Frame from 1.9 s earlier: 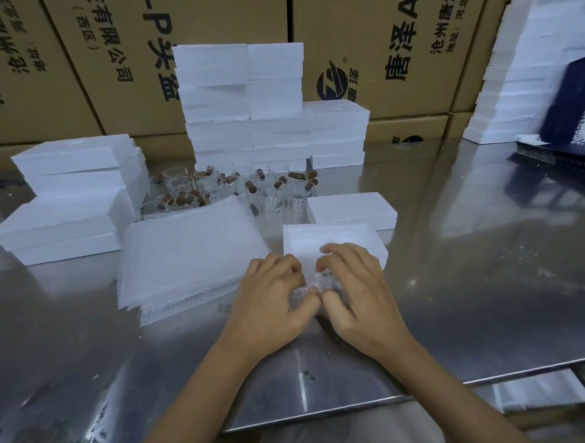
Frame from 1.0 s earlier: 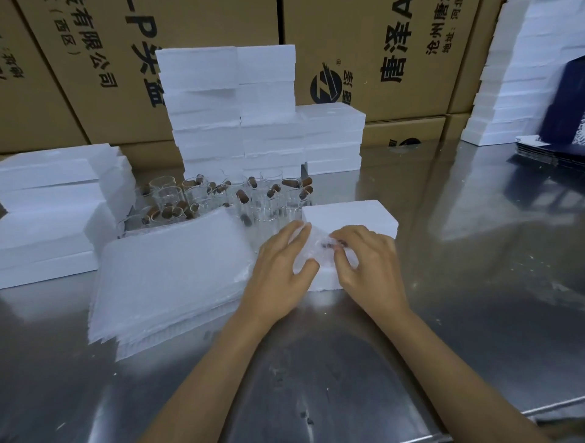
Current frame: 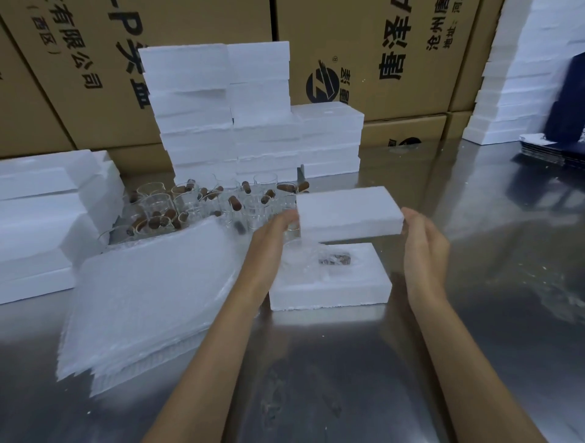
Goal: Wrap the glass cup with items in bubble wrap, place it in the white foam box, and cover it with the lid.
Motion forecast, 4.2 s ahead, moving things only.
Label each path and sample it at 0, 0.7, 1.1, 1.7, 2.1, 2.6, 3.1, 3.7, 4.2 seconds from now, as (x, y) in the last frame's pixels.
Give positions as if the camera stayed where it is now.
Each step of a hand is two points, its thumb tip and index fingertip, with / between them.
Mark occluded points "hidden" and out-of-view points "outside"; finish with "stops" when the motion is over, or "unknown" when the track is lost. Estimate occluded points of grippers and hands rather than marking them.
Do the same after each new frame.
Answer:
white foam box base: (330, 280) (330, 280) (330, 280) (335, 297) (344, 291) (205, 233) (26, 243) (1, 243) (1, 243)
white foam lid: (349, 213) (326, 246) (333, 254) (336, 253) (341, 246) (202, 181) (3, 199) outside outside
left hand: (289, 210)/(308, 210) (283, 229)/(276, 214) (290, 239)/(280, 225) (283, 235)/(279, 214) (315, 246)/(282, 204) (144, 160)/(118, 150) outside (16, 163)/outside (162, 108)/(125, 87)
right hand: (410, 217)/(393, 215) (372, 231)/(385, 246) (374, 238)/(369, 230) (387, 237)/(373, 248) (396, 250)/(384, 241) (260, 186)/(250, 199) (35, 183)/(64, 212) (75, 158)/(90, 186) (231, 100)/(245, 82)

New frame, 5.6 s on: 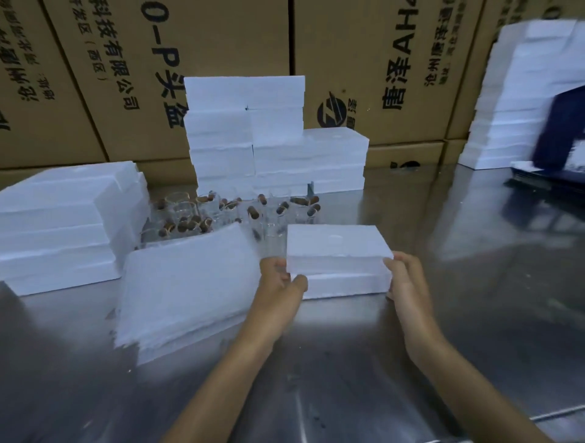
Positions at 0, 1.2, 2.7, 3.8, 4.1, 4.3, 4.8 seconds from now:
white foam box base: (338, 282) (321, 251) stops
white foam lid: (337, 248) (358, 219) stops
glass cup with wooden handle: (304, 217) (304, 217) (281, 237) (283, 219) (283, 217) (279, 220) (257, 203)
bubble wrap bag: (190, 279) (204, 281) (252, 223) (290, 209) (299, 216) (298, 226) (275, 197)
left hand: (300, 276)/(291, 262) (225, 226)/(235, 229) (252, 200)/(262, 198) (277, 200)/(267, 186) (293, 204)/(277, 185) (298, 209)/(271, 193) (267, 186)/(255, 192)
right hand: (385, 260)/(384, 253) (336, 206)/(315, 198) (295, 237)/(295, 236) (304, 218)/(289, 212) (296, 216)/(286, 217) (299, 231)/(290, 234) (296, 218)/(293, 218)

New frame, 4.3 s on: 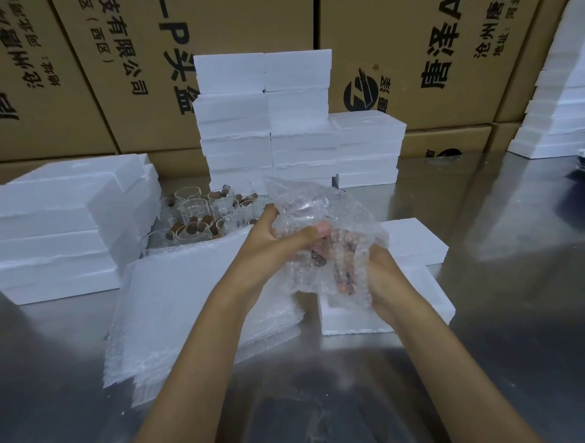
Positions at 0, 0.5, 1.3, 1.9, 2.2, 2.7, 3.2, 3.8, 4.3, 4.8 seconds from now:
white foam lid: (413, 241) (413, 241) (413, 241) (413, 241) (413, 241) (413, 241) (413, 241) (413, 241) (413, 241) (398, 236)
glass cup with wooden handle: (302, 228) (274, 207) (332, 321) (322, 313) (320, 317) (322, 319) (318, 318) (337, 269) (341, 268) (342, 267)
bubble wrap bag: (324, 237) (297, 202) (341, 302) (328, 290) (327, 303) (326, 317) (320, 318) (358, 271) (353, 269) (352, 268)
left hand: (328, 221)/(292, 194) (288, 190)/(273, 193) (336, 329)/(352, 272) (317, 292)/(324, 272) (324, 308)/(324, 273) (310, 296)/(328, 304) (305, 289)/(318, 293) (346, 282)/(344, 243) (350, 280)/(346, 243) (352, 280)/(343, 244)
right hand: (326, 243)/(315, 246) (325, 232)/(319, 227) (339, 288)/(348, 292) (327, 290)/(331, 280) (337, 278)/(332, 279) (330, 281)/(337, 299) (334, 295)/(349, 304) (417, 254)/(405, 261) (401, 273)/(375, 261) (410, 234)/(426, 231)

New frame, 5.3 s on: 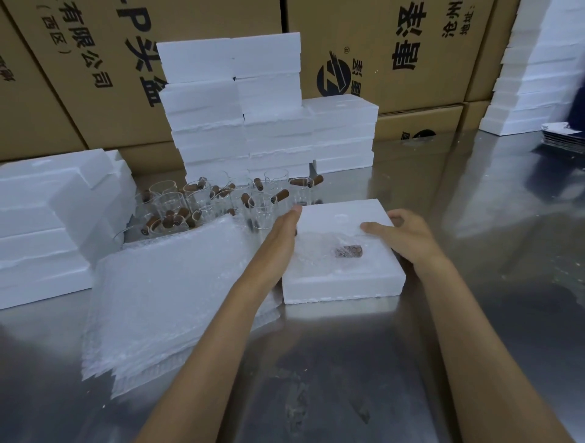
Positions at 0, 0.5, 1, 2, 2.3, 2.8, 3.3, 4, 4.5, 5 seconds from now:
white foam box base: (344, 278) (344, 278) (344, 278) (334, 268) (326, 239) (135, 285) (9, 357) (5, 335) stops
white foam lid: (343, 219) (340, 236) (342, 244) (336, 228) (322, 196) (138, 228) (6, 300) (32, 283) (3, 289) (3, 289)
left hand: (302, 204)/(303, 210) (299, 219)/(284, 206) (301, 236)/(289, 220) (293, 216)/(300, 222) (274, 178)/(261, 173) (57, 221)/(64, 231) outside outside (179, 156)/(161, 142) (181, 116)/(178, 105)
right hand: (362, 224)/(377, 218) (371, 209)/(393, 226) (371, 221)/(375, 244) (366, 209)/(366, 220) (367, 180)/(354, 188) (183, 209)/(207, 201) (16, 282)/(54, 279) (58, 281)/(76, 261) (226, 162)/(219, 157) (236, 109)/(238, 96)

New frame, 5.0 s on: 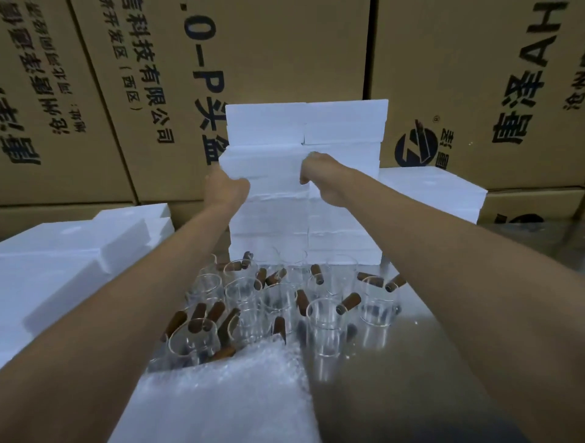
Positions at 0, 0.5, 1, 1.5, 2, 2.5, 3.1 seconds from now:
white foam box base: (268, 186) (328, 194) outside outside stops
white foam lid: (264, 162) (332, 155) outside outside outside stops
glass cup with wooden handle: (326, 322) (326, 322) (326, 322) (326, 322) (326, 322) (325, 326) (337, 342)
bubble wrap bag: (224, 402) (224, 402) (224, 402) (224, 402) (224, 402) outside (240, 442)
left hand: (236, 184)/(235, 170) (268, 186)/(271, 185) outside (445, 392)/(445, 419) (271, 407)/(261, 407) (293, 432)/outside (289, 390)/(297, 411)
right hand: (304, 182)/(307, 164) (373, 180)/(377, 156) outside outside/(576, 390) (450, 342)/(424, 309) (350, 325)/(337, 292) (365, 389)/(356, 388)

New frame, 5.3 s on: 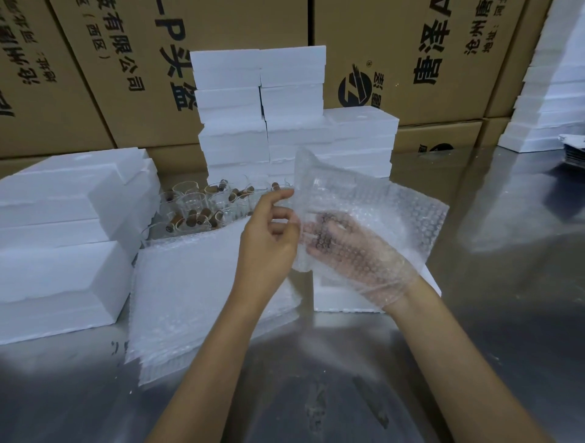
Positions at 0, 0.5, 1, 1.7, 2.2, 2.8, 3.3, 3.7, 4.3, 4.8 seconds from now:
glass cup with wooden handle: (324, 210) (303, 225) (282, 211) (329, 239) (332, 306) (319, 320) (314, 319) (319, 322) (325, 321) (334, 237)
bubble wrap bag: (366, 224) (343, 235) (324, 193) (355, 211) (335, 270) (322, 301) (314, 311) (321, 326) (330, 325) (348, 238)
left hand: (291, 223)/(293, 189) (309, 220)/(281, 206) (289, 198)/(270, 190) (343, 251)/(320, 239) (338, 306)/(317, 300) (328, 288)/(328, 281) (308, 302)/(316, 275) (312, 292)/(328, 312) (338, 302)/(330, 262) (343, 241)/(328, 204)

